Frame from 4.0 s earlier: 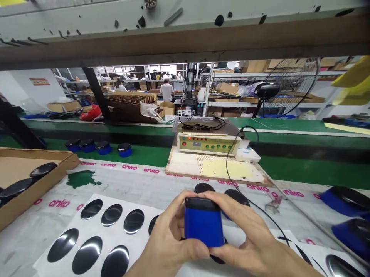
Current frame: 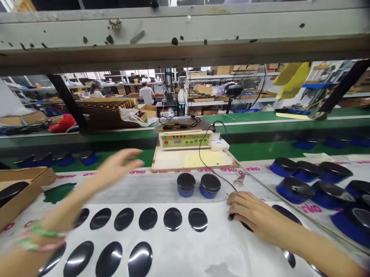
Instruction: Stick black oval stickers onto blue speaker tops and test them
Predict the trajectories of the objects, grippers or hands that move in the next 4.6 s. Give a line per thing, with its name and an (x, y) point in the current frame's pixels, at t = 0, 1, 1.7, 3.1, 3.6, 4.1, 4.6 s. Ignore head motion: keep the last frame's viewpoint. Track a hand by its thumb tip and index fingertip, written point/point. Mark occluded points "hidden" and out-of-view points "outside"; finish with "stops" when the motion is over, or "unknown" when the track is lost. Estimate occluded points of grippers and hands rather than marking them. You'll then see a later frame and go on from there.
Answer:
blue speaker with black top: (186, 185) (204, 210) (216, 215) (177, 179) stops
blue speaker with black top: (210, 185) (210, 185) (210, 185) (215, 198) (215, 209) (216, 211) (224, 222)
black test cable with plug: (232, 215) (232, 212) (239, 227) (270, 232) (248, 219) (251, 224) (244, 219)
left hand: (160, 171)/(157, 157) (231, 240)/(201, 185) (215, 226)/(233, 238) (207, 170)/(228, 185) (208, 181)/(220, 194) (243, 245)/(219, 190) (233, 245)/(250, 256)
right hand: (235, 210)/(230, 215) (233, 213)/(221, 213) (227, 221)/(225, 232) (271, 236)/(256, 230) (249, 223)/(242, 225) (246, 224)/(240, 228) (244, 227)/(240, 236)

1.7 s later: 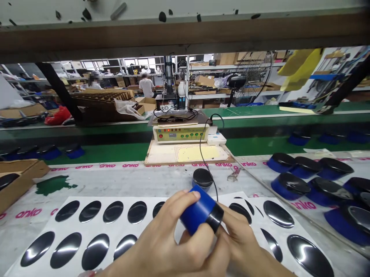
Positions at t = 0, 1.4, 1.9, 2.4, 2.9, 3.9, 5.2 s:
blue speaker with black top: (202, 212) (169, 172) stops
blue speaker with black top: (202, 179) (205, 194) (202, 206) (202, 209) (211, 219) (188, 172) (188, 172)
blue speaker with black top: (290, 186) (290, 186) (290, 186) (290, 186) (290, 186) (290, 186) (203, 196)
black test cable with plug: (223, 225) (248, 235) (227, 218) (232, 222) (229, 216) (226, 209) (242, 204)
left hand: (197, 224)/(216, 236) (192, 165)/(216, 181) (191, 177)/(206, 191) (221, 247)/(199, 188) (214, 244)/(229, 257) (288, 192)/(279, 166) (214, 191)/(210, 173)
right hand: (212, 218)/(209, 229) (252, 239)/(238, 231) (231, 223)/(224, 225) (229, 223)/(222, 227) (228, 225)/(223, 235) (228, 214)/(223, 208) (245, 207)/(237, 211)

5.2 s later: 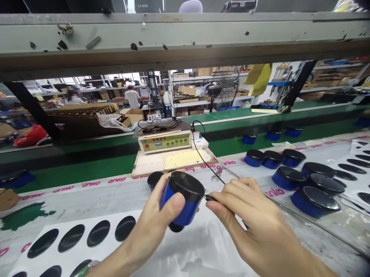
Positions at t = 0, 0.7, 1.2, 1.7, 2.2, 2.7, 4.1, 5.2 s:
blue speaker with black top: (183, 199) (208, 213) (198, 211) (196, 173) (191, 168) stops
blue speaker with black top: (254, 158) (254, 158) (254, 158) (254, 158) (254, 158) (235, 158) (212, 201) (206, 166)
black test cable with plug: (210, 199) hidden hidden (229, 189) (221, 199) (266, 174) hidden (224, 190)
left hand: (184, 190)/(186, 176) (201, 236)/(227, 237) (192, 226)/(212, 233) (199, 179)/(201, 161) (242, 154)/(238, 147) (245, 137)/(248, 150) (217, 216)/(229, 223) (217, 155)/(213, 149)
right hand: (213, 200)/(207, 205) (214, 213)/(210, 219) (212, 220)/(216, 235) (230, 188)/(226, 188) (226, 198)/(220, 202) (268, 179)/(259, 179) (224, 210)/(220, 221) (224, 188)/(227, 192)

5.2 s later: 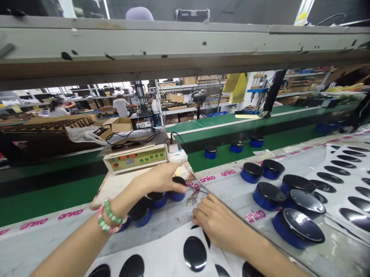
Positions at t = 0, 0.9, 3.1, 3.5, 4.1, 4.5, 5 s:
blue speaker with black top: (211, 152) (179, 202) (172, 195) (174, 209) stops
blue speaker with black top: (269, 196) (269, 196) (269, 196) (269, 196) (218, 175) (157, 239) (134, 252)
black test cable with plug: (196, 219) (203, 201) (274, 237) (259, 247) (230, 267) (176, 245) (169, 253)
left hand: (188, 176)/(186, 167) (180, 207)/(187, 187) (171, 199)/(183, 174) (221, 178)/(232, 162) (221, 175)/(226, 170) (132, 206)/(160, 201) outside/(131, 217)
right hand: (195, 216)/(199, 222) (206, 211)/(197, 209) (263, 229)/(252, 220) unknown

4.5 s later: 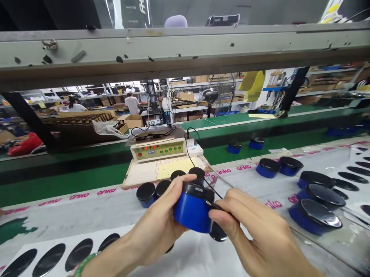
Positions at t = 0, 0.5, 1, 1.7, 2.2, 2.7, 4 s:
blue speaker with black top: (147, 195) (147, 195) (147, 195) (147, 195) (147, 195) (147, 195) (125, 209)
blue speaker with black top: (194, 206) (180, 211) (198, 223) (164, 200) (179, 207) stops
blue speaker with black top: (234, 147) (234, 147) (234, 147) (234, 147) (239, 155) (245, 165) hidden
black test cable with plug: (215, 207) (207, 214) (221, 220) (237, 227) (225, 225) stops
left hand: (181, 175)/(197, 177) (192, 235)/(179, 185) (198, 246)/(224, 241) (170, 214)/(178, 186) (181, 220)/(187, 193) (138, 210)/(141, 184) (123, 214)/(115, 192)
right hand: (217, 209)/(216, 222) (209, 217)/(212, 236) (219, 229)/(206, 237) (228, 226)/(222, 222) (219, 152)/(220, 147) (232, 165)/(237, 165) (111, 207)/(104, 201)

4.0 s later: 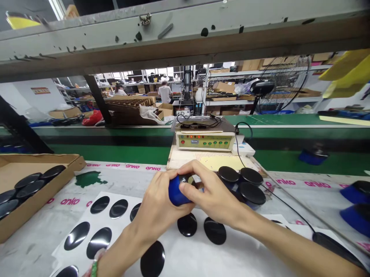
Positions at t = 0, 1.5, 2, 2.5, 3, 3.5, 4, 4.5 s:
blue speaker with black top: (182, 190) (155, 184) (155, 184) (154, 183) (219, 274) outside stops
black oval sticker: (215, 230) (215, 230) (228, 243) (244, 259) outside (223, 276) stops
left hand: (185, 195)/(182, 173) (192, 241)/(197, 212) (186, 244)/(191, 211) (159, 184)/(145, 166) outside/(199, 234) outside/(199, 233) outside/(201, 233) outside/(200, 233)
right hand: (183, 186)/(177, 178) (222, 244)/(209, 245) (220, 256)/(212, 253) unknown

